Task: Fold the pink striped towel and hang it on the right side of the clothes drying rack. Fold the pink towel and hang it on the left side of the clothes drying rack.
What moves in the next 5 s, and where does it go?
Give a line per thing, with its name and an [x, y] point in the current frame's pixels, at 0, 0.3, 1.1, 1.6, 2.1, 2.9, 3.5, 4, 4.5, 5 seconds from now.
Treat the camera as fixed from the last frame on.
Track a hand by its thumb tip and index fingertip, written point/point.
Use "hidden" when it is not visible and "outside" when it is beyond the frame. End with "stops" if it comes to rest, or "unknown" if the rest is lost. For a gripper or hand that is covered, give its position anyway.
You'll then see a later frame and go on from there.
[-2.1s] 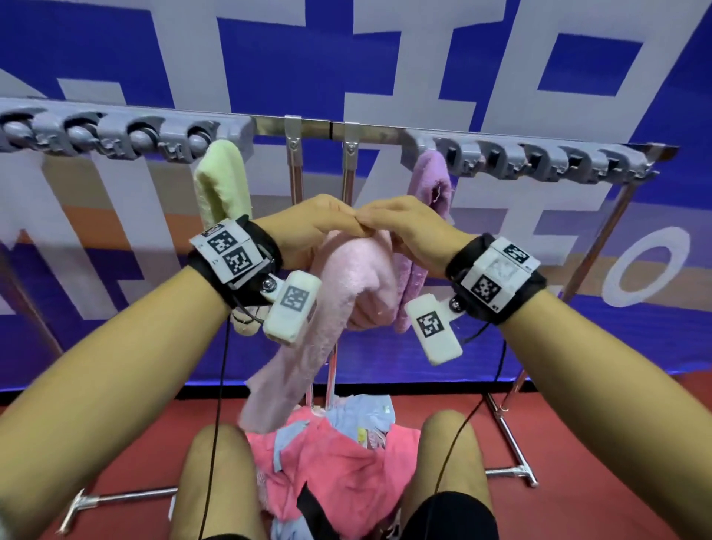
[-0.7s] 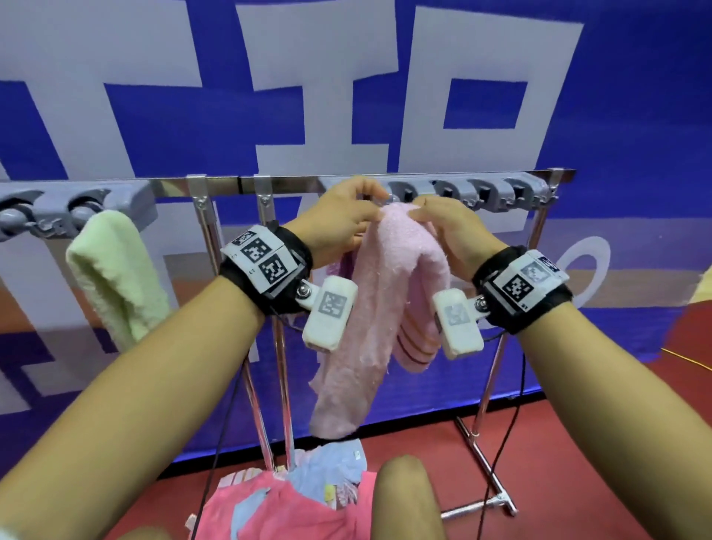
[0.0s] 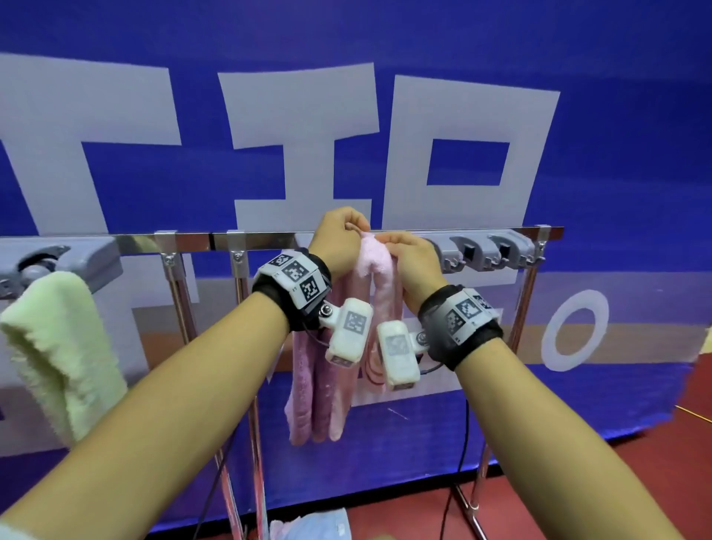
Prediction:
pale pink striped towel: [373, 295] [365, 331] [360, 357] [378, 356] [373, 360] [369, 352] [372, 344] [360, 369] [371, 332] [371, 332]
left hand: [347, 236]/[368, 232] [358, 263]/[373, 254] [366, 282]/[367, 277] [369, 299]/[366, 266] [348, 294]/[368, 266] [346, 336]/[363, 294] [363, 359]/[368, 323] [334, 351]/[338, 310] [231, 476]/[242, 446] [190, 512]/[202, 471]
right hand: [383, 254]/[374, 245] [386, 293]/[376, 285] [363, 304]/[359, 278] [384, 278]/[370, 261] [391, 301]/[375, 292] [383, 333]/[386, 336] [379, 354]/[385, 363] [340, 361]/[354, 373] [241, 456]/[246, 420] [227, 504]/[230, 478]

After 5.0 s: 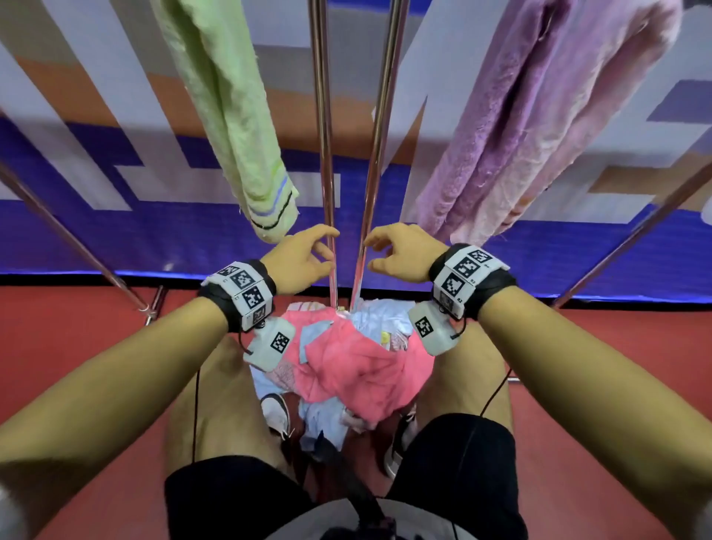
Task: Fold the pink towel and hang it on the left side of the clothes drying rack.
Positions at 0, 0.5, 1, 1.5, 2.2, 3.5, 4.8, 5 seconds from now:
bright pink towel: [356, 365] [356, 365] [356, 365] [333, 349] [340, 314] [365, 301] [358, 274] [364, 277]
left hand: [332, 265]/[339, 236] [324, 295]/[331, 281] [313, 286]/[312, 279] [327, 283]/[324, 280] [324, 296]/[328, 271] [313, 302]/[308, 304] [266, 214]/[247, 223] [245, 216]/[233, 220]
right hand: [368, 265]/[365, 246] [352, 300]/[347, 299] [341, 330]/[334, 328] [332, 344]/[325, 340] [330, 301]/[326, 292] [392, 270]/[389, 267] [443, 162]/[451, 166] [462, 158]/[469, 165]

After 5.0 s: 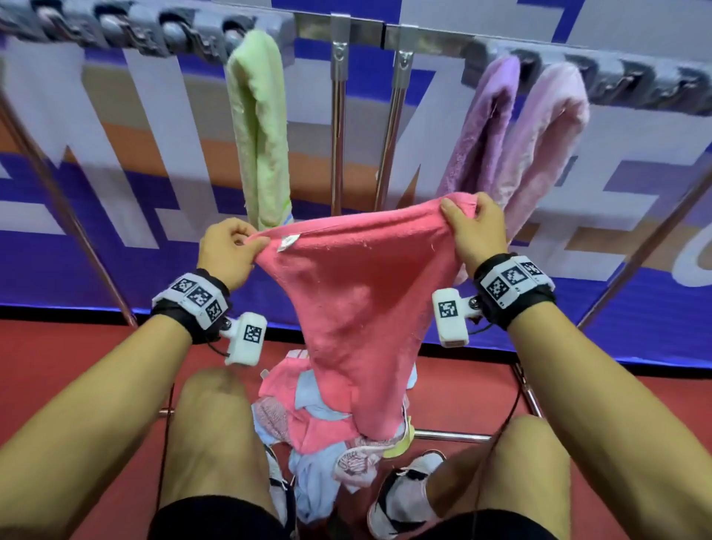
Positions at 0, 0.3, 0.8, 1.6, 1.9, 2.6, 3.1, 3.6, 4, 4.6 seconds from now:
bright pink towel: [365, 298] [365, 318] [365, 356] [345, 370] [340, 366] [342, 379] [342, 383] [343, 376] [338, 353] [324, 273]
left hand: [267, 240]/[258, 240] [314, 234]/[308, 241] [365, 275]/[366, 266] [344, 301]/[346, 295] [343, 315]/[340, 313] [344, 334]/[352, 330] [352, 343]/[355, 336] [348, 328]/[352, 329] [335, 281]/[334, 276] [292, 170]/[292, 165]
right hand: [446, 199]/[452, 205] [414, 234]/[424, 223] [378, 285]/[389, 265] [353, 312]/[345, 309] [349, 326]/[345, 331] [352, 332]/[354, 351] [351, 336]/[354, 355] [348, 332]/[359, 348] [353, 338]/[360, 340] [393, 213]/[401, 212]

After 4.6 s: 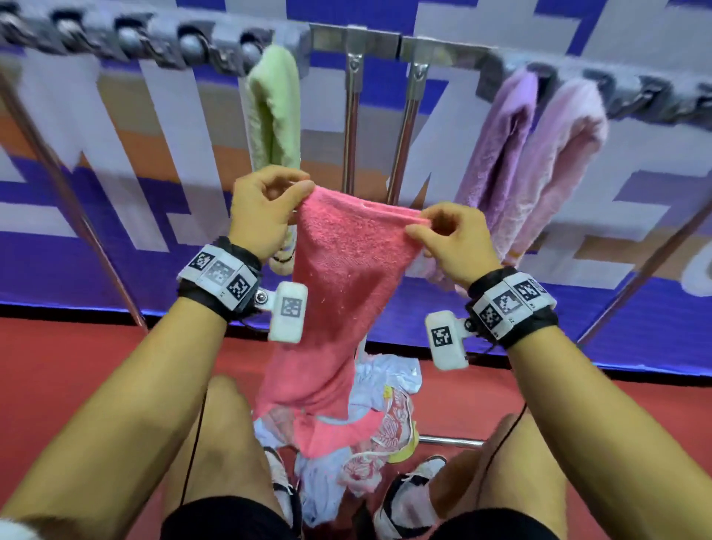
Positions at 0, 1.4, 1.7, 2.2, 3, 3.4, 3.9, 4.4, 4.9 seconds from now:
bright pink towel: [339, 289] [385, 193] [389, 202] [387, 222] [389, 213] [378, 225] [391, 222] [387, 236] [367, 249]
left hand: [308, 186]/[309, 182] [344, 80]/[347, 70] [345, 81]/[345, 72] [342, 66]/[343, 44] [421, 79]/[411, 77] [410, 88]/[415, 76] [410, 94]/[425, 75] [406, 103]/[412, 91] [391, 121]/[404, 105]
right hand: [407, 228]/[415, 228] [487, 80]/[466, 74] [486, 81]/[465, 75] [489, 78]/[467, 74] [415, 93]/[421, 92] [414, 86]/[426, 91] [412, 90]/[419, 94] [406, 114]/[418, 114] [418, 122]/[438, 159]

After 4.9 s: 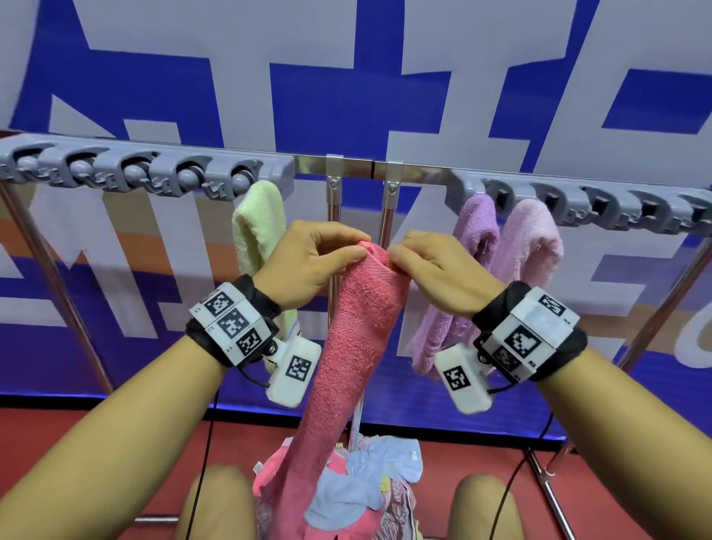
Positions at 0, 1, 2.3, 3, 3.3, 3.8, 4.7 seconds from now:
bright pink towel: [343, 373] [338, 399] [326, 351] [329, 344] [359, 336] [376, 320] [352, 309]
left hand: [362, 250]/[372, 239] [363, 286]/[376, 276] [336, 223]/[346, 218] [326, 214]/[332, 206] [345, 222]/[341, 206] [377, 302]/[390, 291] [371, 279]/[361, 295]
right hand: [386, 251]/[407, 282] [368, 289]/[387, 308] [347, 275]/[357, 238] [358, 247]/[374, 211] [358, 219]/[369, 198] [462, 180]/[474, 161] [394, 252]/[397, 260]

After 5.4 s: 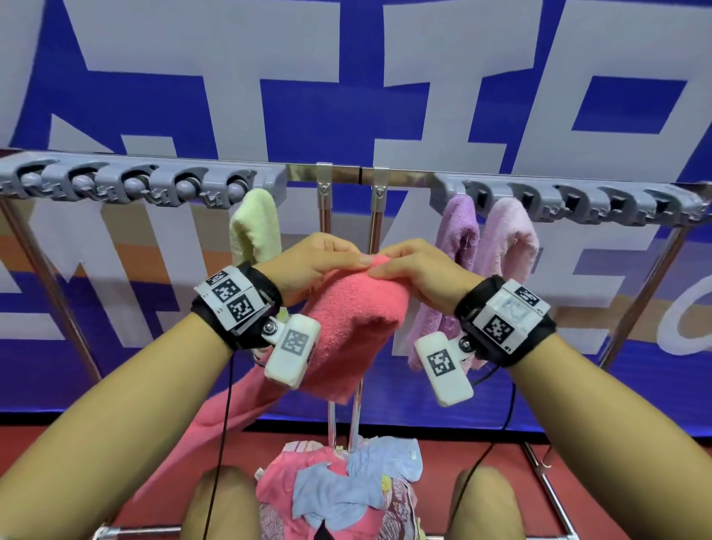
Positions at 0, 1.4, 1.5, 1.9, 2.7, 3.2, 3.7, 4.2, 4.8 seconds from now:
bright pink towel: [347, 323] [185, 272] [163, 265] [201, 237] [212, 259] [215, 262] [206, 271] [214, 281] [201, 281]
left hand: [375, 263]/[367, 276] [166, 191]/[178, 177] [155, 169]/[162, 151] [188, 164]/[191, 155] [201, 241]/[207, 197] [198, 236]/[205, 187] [203, 203]/[224, 192] [186, 222]/[200, 182] [192, 255]/[175, 191]
right hand: [364, 277]/[369, 282] [199, 218]/[194, 195] [181, 198]/[177, 180] [215, 176]/[210, 182] [238, 193]/[231, 198] [240, 198]/[232, 200] [209, 214]/[229, 198] [226, 225]/[225, 221] [213, 239]/[232, 234]

